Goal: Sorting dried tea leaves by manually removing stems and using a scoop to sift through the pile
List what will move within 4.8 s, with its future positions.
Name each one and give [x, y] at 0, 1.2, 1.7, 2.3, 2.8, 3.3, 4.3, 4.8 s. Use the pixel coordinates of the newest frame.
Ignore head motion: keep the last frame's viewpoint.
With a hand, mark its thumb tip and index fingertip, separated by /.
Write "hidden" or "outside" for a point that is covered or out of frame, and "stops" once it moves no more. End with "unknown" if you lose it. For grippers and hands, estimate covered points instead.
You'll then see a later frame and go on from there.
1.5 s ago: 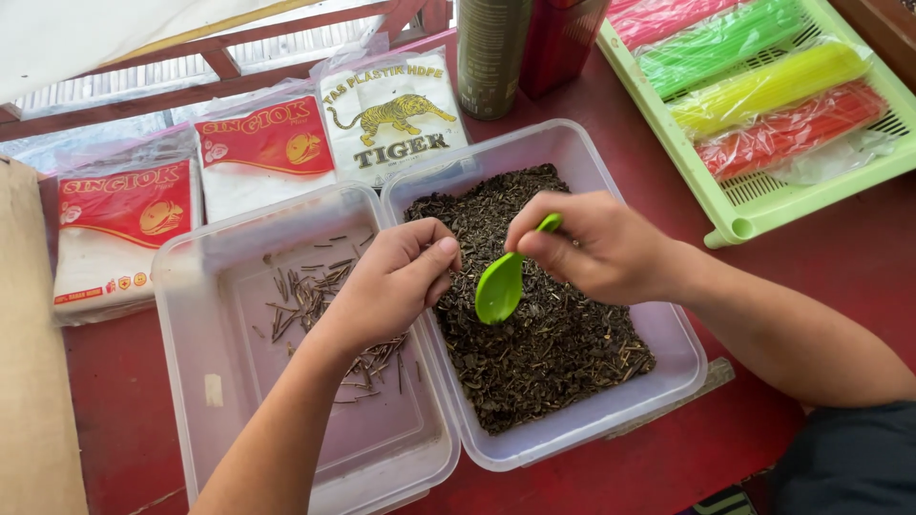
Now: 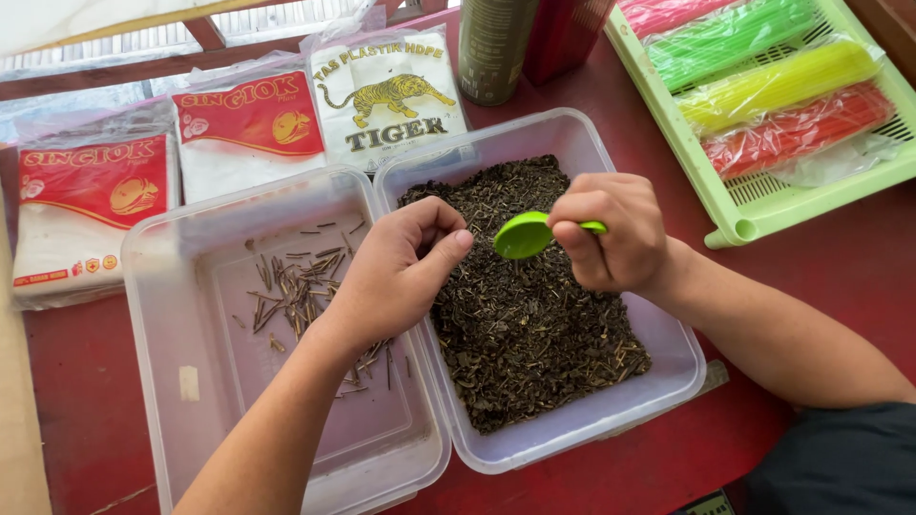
green plastic scoop: [532, 233] [531, 238] [528, 231] [529, 230] [531, 232] [534, 220] [513, 242] [492, 261]
left hand: [468, 227]/[474, 240] [476, 242]/[480, 250] [477, 242]/[485, 258] [475, 275]/[475, 270] [351, 298]/[338, 316] [503, 260]/[473, 262] [437, 219]/[442, 240] [437, 216]/[439, 236]
right hand: [560, 232]/[544, 223] [548, 165]/[539, 195] [554, 149]/[541, 180] [559, 165]/[551, 186] [560, 165]/[550, 187] [577, 157]/[559, 180] [544, 211]/[524, 220] [528, 231]/[508, 239]

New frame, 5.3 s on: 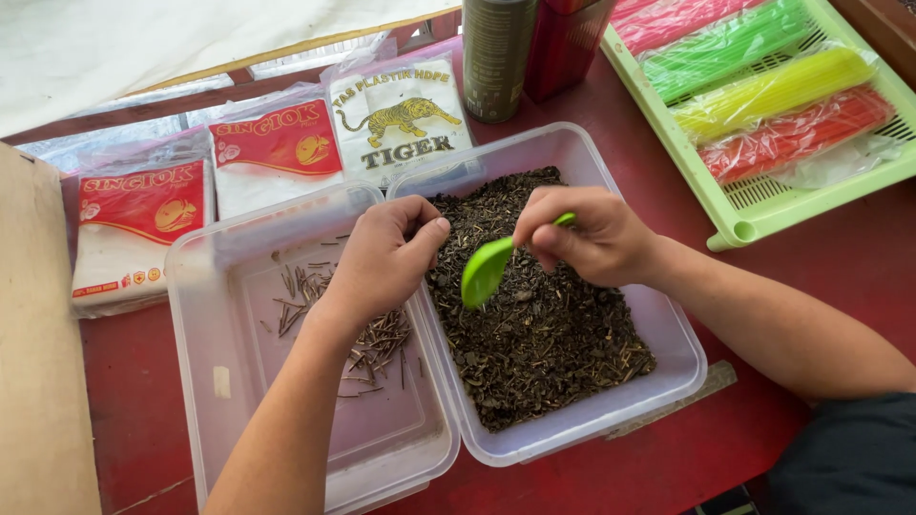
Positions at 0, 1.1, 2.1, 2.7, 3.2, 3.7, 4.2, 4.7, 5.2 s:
green plastic scoop: [494, 263] [526, 283] [523, 222] [525, 252] [536, 230] stops
left hand: [440, 222]/[444, 242] [438, 221]/[446, 245] [444, 228]/[453, 241] [462, 270]/[463, 260] [498, 288]/[512, 280] [507, 305]/[521, 286] [522, 305]/[513, 299] [516, 282]/[510, 276] [498, 250]/[503, 235]
right hand: [534, 234]/[513, 247] [522, 240]/[512, 255] [534, 205]/[521, 209] [555, 228]/[537, 235] [556, 204]/[543, 212] [553, 200]/[537, 209] [552, 199]/[538, 210] [557, 194]/[547, 209] [560, 225]/[546, 221]

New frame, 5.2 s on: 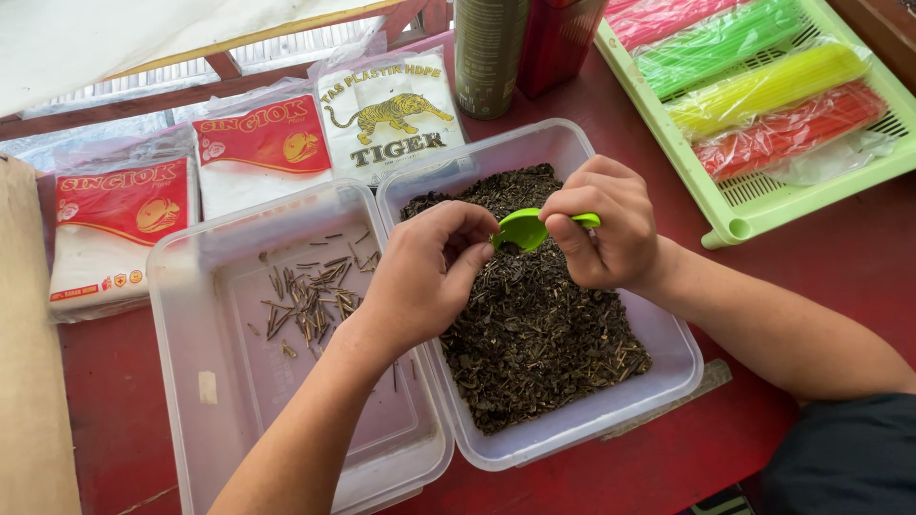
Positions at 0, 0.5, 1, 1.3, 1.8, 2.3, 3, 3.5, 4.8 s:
left hand: [491, 248]/[496, 232] [481, 246]/[489, 238] [476, 241]/[479, 235] [469, 237]/[472, 231] [469, 235]/[478, 226] [468, 236]/[477, 224] [470, 236]/[479, 225] [475, 240]/[476, 231] [477, 233]/[494, 229]
right hand: [554, 223]/[540, 218] [561, 226]/[544, 219] [543, 205]/[530, 201] [537, 201]/[528, 201] [532, 200]/[522, 203] [522, 211]/[512, 209] [533, 200]/[526, 198] [539, 238]/[532, 229] [538, 224]/[525, 218]

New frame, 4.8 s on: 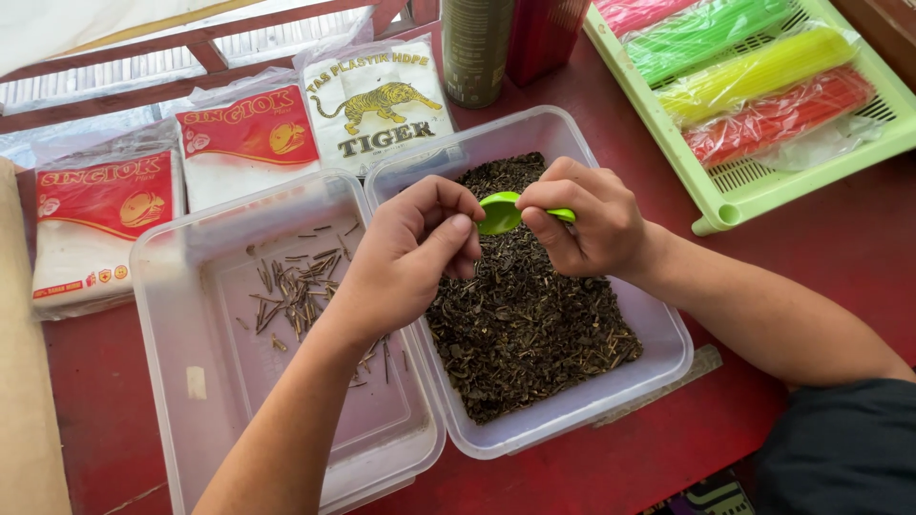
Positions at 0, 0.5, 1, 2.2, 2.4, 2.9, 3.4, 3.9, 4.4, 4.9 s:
green plastic scoop: [504, 212] [510, 210] [509, 207] [512, 206] [511, 204] [466, 203] [482, 216] [487, 228] [483, 231] [488, 220]
left hand: [467, 222]/[485, 218] [466, 216]/[480, 208] [380, 265]/[376, 261] [416, 255]/[371, 212] [420, 246]/[377, 216] [413, 222]/[411, 204] [434, 238]/[423, 216] [438, 245]/[427, 222] [444, 245]/[430, 224] [453, 241]/[442, 243]
right hand: [528, 212]/[516, 206] [536, 177]/[522, 187] [533, 159]/[528, 176] [529, 159]/[525, 177] [526, 160]/[522, 175] [502, 196]/[487, 189] [514, 205]/[498, 206] [514, 215]/[499, 219] [501, 202]/[487, 207] [517, 162]/[505, 185]

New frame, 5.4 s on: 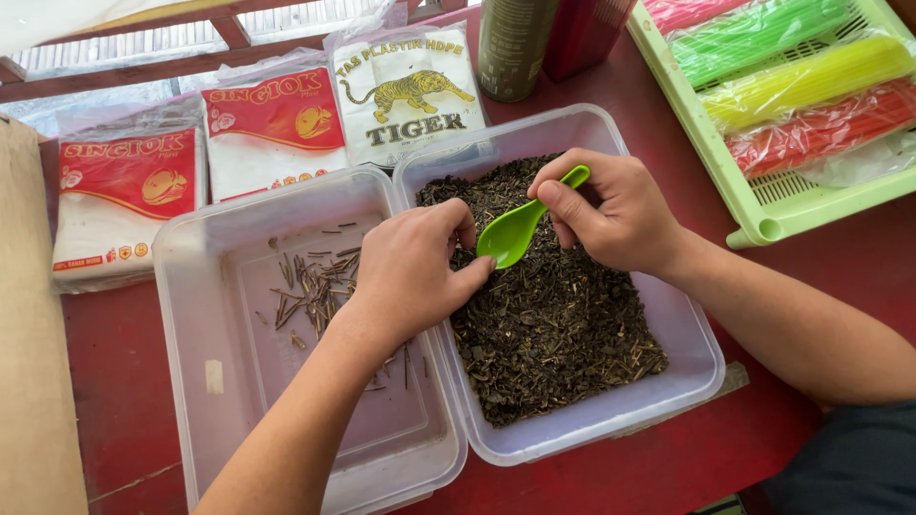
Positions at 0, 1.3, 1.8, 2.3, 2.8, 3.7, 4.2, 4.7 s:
green plastic scoop: [515, 229] [527, 215] [537, 218] [536, 220] [536, 221] [568, 233] [545, 230] [537, 200]
left hand: [485, 264]/[463, 248] [477, 234]/[473, 242] [480, 291]/[475, 282] [492, 286]/[474, 276] [486, 310]/[488, 300] [488, 292]/[486, 288] [486, 277]/[487, 268] [492, 260]/[503, 245]
right hand: [543, 182]/[527, 197] [563, 187]/[551, 192] [566, 189]/[555, 198] [561, 189]/[553, 199] [561, 188]/[553, 198] [588, 181]/[581, 202] [571, 192]/[559, 203] [565, 169]/[555, 180]

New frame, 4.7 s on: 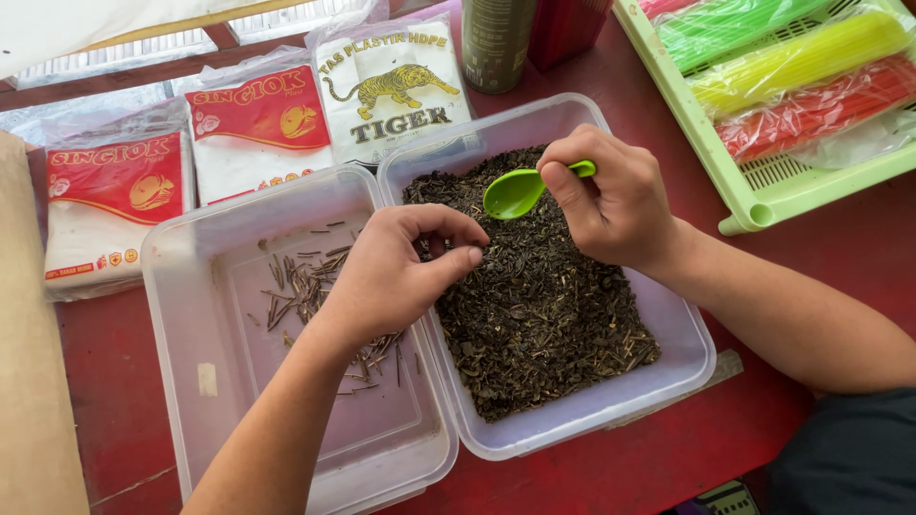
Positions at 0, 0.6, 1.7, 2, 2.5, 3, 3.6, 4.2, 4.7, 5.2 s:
green plastic scoop: [521, 190] [508, 212] [519, 213] [518, 211] [520, 206] stops
left hand: [478, 253]/[489, 237] [471, 244]/[476, 232] [472, 260]/[480, 238] [479, 259]/[489, 242] [483, 242]/[491, 234] [476, 239]/[473, 226] [369, 263]/[367, 265] [366, 282]/[357, 293] [478, 260]/[491, 238] [481, 236]/[488, 236]
right hand: [548, 158]/[539, 169] [526, 188]/[515, 192] [554, 148]/[544, 174] [554, 147]/[541, 171] [554, 147]/[546, 175] [558, 147]/[548, 170] [554, 153]/[552, 167] [556, 150]/[546, 172] [555, 147]/[547, 170] [561, 146]/[553, 167]

